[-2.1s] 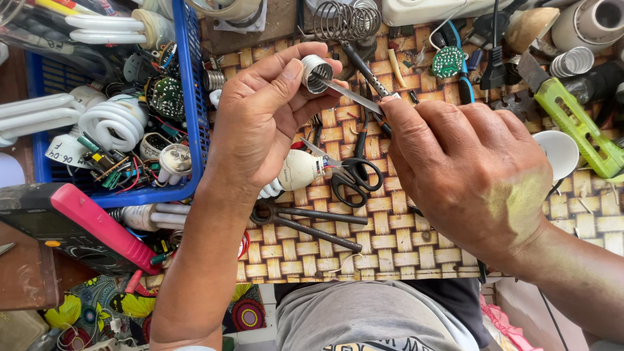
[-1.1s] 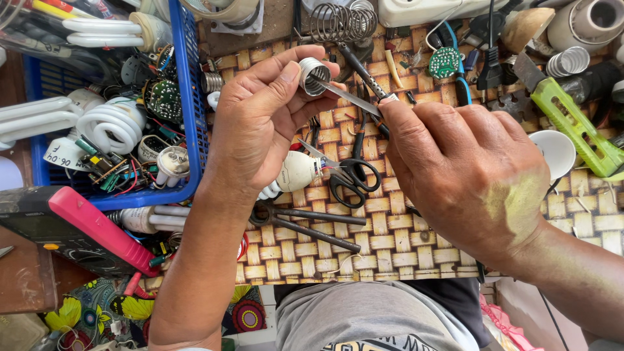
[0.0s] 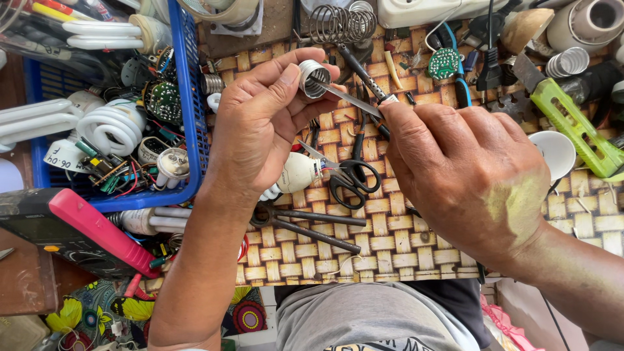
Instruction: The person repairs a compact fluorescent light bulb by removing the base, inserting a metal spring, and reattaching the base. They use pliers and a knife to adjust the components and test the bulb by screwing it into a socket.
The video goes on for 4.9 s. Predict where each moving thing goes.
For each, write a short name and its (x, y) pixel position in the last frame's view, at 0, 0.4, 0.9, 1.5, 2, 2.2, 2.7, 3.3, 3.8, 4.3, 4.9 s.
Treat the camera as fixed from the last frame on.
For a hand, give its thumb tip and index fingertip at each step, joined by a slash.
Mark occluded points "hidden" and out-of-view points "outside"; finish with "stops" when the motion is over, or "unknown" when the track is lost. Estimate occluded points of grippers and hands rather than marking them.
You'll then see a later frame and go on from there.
silver metal bulb screw base: (314, 79) (317, 81) (345, 95) (398, 65) (453, 34) (439, 45) (333, 99) (340, 91) (366, 117) (372, 110) (423, 54)
knife with wooden handle: (375, 112) (377, 113) (398, 88) (408, 98) (481, 23) (489, 25) (430, 49) (418, 111) hidden hidden hidden
spiral fluorescent bulb with cream housing: (292, 175) (292, 175) (292, 175) (292, 175) (292, 175) (292, 175) (292, 175) (292, 175) (300, 174) (294, 176) (361, 187)
left hand: (297, 71)/(321, 57) (301, 74)/(323, 60) (347, 105)/(345, 78) (366, 112)/(375, 81) (435, 95)/(447, 74) (412, 74)/(424, 39) (318, 63)/(348, 92) (357, 101)/(356, 59) (362, 179)/(335, 132) (335, 196)/(324, 151) (378, 143)/(408, 130)
right hand: (392, 123)/(389, 104) (392, 126)/(390, 104) (407, 118)/(413, 82) (388, 113)/(387, 76) (455, 50)/(460, 24) (441, 67)/(428, 24) (417, 77)/(409, 70) (416, 88)/(403, 79) (366, 125)/(365, 96) (366, 132)/(359, 85) (443, 50)/(413, 15)

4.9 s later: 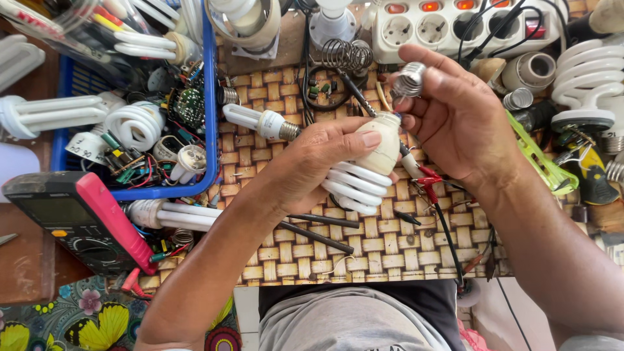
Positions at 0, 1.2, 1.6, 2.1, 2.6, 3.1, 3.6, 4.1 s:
silver metal bulb screw base: (409, 80) (403, 99) (400, 102) (389, 106) (387, 112) (387, 128) (374, 112) (374, 110)
spiral fluorescent bulb with cream housing: (369, 164) (371, 165) (370, 164) (371, 164) (367, 166) (365, 160) (353, 146) (354, 144)
left hand: (378, 139)/(398, 137) (368, 133)/(381, 152) (368, 133)/(380, 154) (370, 135)/(387, 150) (372, 147)/(388, 133) (390, 179)/(388, 133) (377, 160)/(370, 113) (379, 156)/(370, 108)
right hand: (425, 77)/(402, 51) (419, 88)/(393, 87) (416, 92)/(390, 89) (400, 104)/(382, 92) (396, 124)/(383, 94) (385, 142)/(384, 106) (370, 120)/(365, 94) (371, 121)/(369, 89)

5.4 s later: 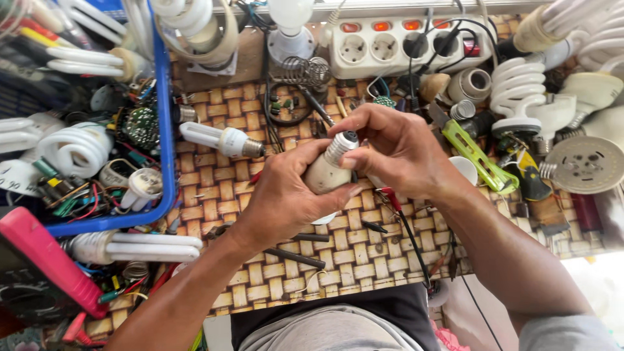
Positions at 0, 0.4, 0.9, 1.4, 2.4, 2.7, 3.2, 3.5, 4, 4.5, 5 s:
silver metal bulb screw base: (341, 147) (342, 146) (295, 115) (293, 114) (335, 170) (339, 171) (334, 168) (336, 169) (329, 158) (339, 144) (337, 156)
spiral fluorescent bulb with cream housing: (325, 178) (325, 176) (307, 159) (305, 153) (328, 197) (327, 193) (325, 194) (324, 193) (321, 188) (332, 191) (327, 199)
left hand: (359, 194)/(348, 153) (357, 189)/(343, 143) (333, 157)/(314, 129) (332, 154)/(311, 116) (360, 206)/(357, 177) (356, 208)/(342, 197) (355, 205)/(349, 185) (356, 205)/(346, 188) (362, 197)/(352, 176) (351, 182)/(359, 159) (358, 192)/(352, 185)
right hand: (335, 169)/(330, 137) (335, 161)/(333, 140) (353, 152)/(329, 130) (314, 191)/(309, 112) (357, 179)/(315, 154) (331, 200)/(340, 160) (349, 168)/(313, 140) (336, 180)/(319, 150) (338, 162)/(311, 140) (350, 144)/(326, 128) (347, 157)/(324, 144)

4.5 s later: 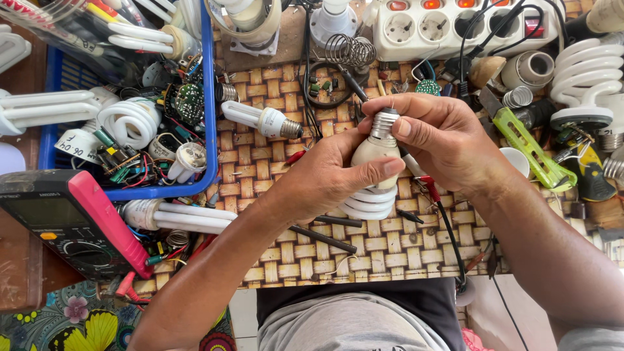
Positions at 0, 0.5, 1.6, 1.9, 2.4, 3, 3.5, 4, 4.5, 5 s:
silver metal bulb screw base: (384, 126) (381, 138) (381, 146) (389, 148) (376, 144) (371, 148) (316, 83) (293, 69) (276, 56) (274, 59)
spiral fluorescent bulb with cream housing: (373, 174) (368, 181) (365, 174) (372, 191) (365, 175) (360, 173) (323, 128) (299, 120) (288, 113) (285, 123)
metal ring-head crimping tool: (312, 227) (312, 227) (312, 227) (312, 227) (312, 227) (312, 227) (312, 227) (312, 227) (312, 227) (301, 222)
left hand: (397, 164)/(403, 143) (403, 175)/(394, 169) (403, 180)/(395, 154) (398, 207)/(409, 184) (396, 189)/(391, 163) (389, 190)/(381, 168) (357, 120)/(341, 110) (335, 100)/(321, 100) (326, 91)/(309, 91) (251, 45)/(318, 111)
right hand: (397, 126)/(370, 110) (392, 139)/(368, 125) (387, 153)/(367, 133) (402, 154)/(378, 138) (400, 146)/(357, 124) (372, 156)/(355, 131) (519, 31)/(517, 22) (373, 151)/(378, 149) (358, 173)/(351, 175) (316, 240)/(317, 227)

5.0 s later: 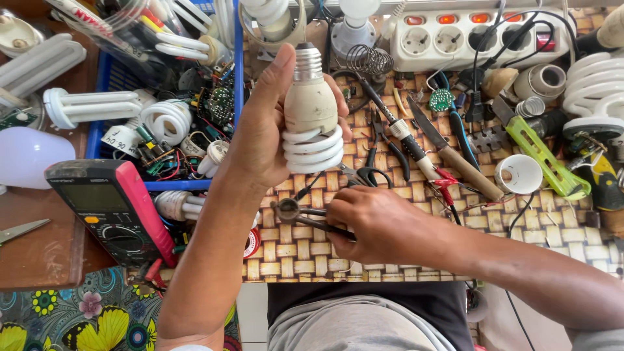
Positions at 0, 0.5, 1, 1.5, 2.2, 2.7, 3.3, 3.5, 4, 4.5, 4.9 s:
silver metal bulb screw base: (306, 63) (284, 53) (356, 108) (362, 114) (363, 115) (371, 132) (372, 131) (380, 133) (374, 129) (382, 132) (381, 142)
spiral fluorescent bulb with cream housing: (312, 120) (284, 121) (332, 154) (337, 162) (334, 165) (339, 171) (353, 163) (356, 163) (355, 153) (359, 155) (359, 165)
metal ring-head crimping tool: (318, 217) (381, 143) (425, 94) (403, 114) (394, 127) (399, 139) (400, 140) (406, 142) (398, 139) (407, 143) (407, 149)
left hand: (288, 51)/(341, 111) (275, 65)/(319, 101) (362, 147)/(372, 131) (355, 130)/(381, 142) (354, 139)/(377, 150) (365, 176)/(378, 165) (383, 169)/(368, 160) (393, 183)/(379, 159) (382, 156)/(365, 142) (390, 169)/(380, 141) (389, 178)/(383, 171)
right hand: (331, 237)/(332, 225) (409, 188)/(397, 180) (420, 123)/(392, 98) (419, 135)/(384, 109) (411, 136)/(380, 122) (401, 144)/(379, 112) (404, 148)/(397, 123) (404, 146)/(399, 122) (402, 144)/(401, 123) (408, 149)/(408, 124) (406, 150)/(403, 132)

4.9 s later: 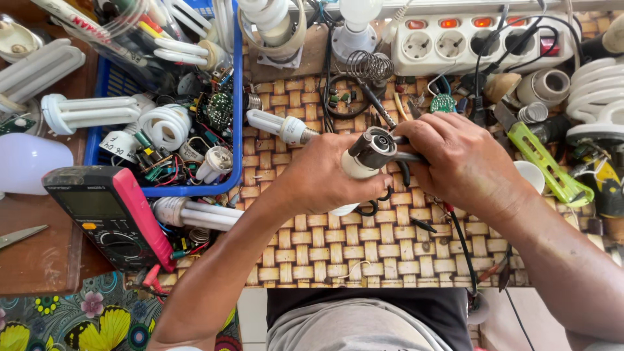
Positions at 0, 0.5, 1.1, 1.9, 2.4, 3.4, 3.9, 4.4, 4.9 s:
silver metal bulb screw base: (378, 145) (376, 143) (381, 140) (309, 96) (288, 59) (287, 65) (310, 90) (330, 97) (328, 97)
spiral fluorescent bulb with cream housing: (356, 169) (355, 163) (359, 158) (297, 145) (303, 113) (306, 118) (299, 120) (321, 138) (320, 141)
metal ring-head crimping tool: (405, 153) (405, 151) (409, 148) (440, 108) (325, 217) (333, 225) stops
black-handled cutting pliers: (404, 173) (404, 173) (404, 173) (404, 173) (404, 173) (380, 159) (402, 142) (374, 151) (374, 151)
black-handled scissors: (371, 203) (371, 203) (371, 203) (371, 203) (371, 203) (371, 203) (371, 203) (371, 203) (369, 181)
left hand: (386, 182)/(381, 175) (389, 177)/(381, 165) (384, 169)/(375, 160) (338, 143)/(334, 129) (290, 58)/(320, 81) (292, 66)/(318, 81) (338, 103)/(325, 109) (350, 107)/(334, 122) (346, 108)/(341, 89)
right hand: (404, 153)/(401, 135) (400, 149)/(402, 132) (412, 147)/(404, 132) (418, 129)/(418, 163) (332, 233)/(333, 202) (389, 164)/(396, 156) (414, 127)/(428, 144) (349, 201)/(370, 189) (385, 188)/(391, 168)

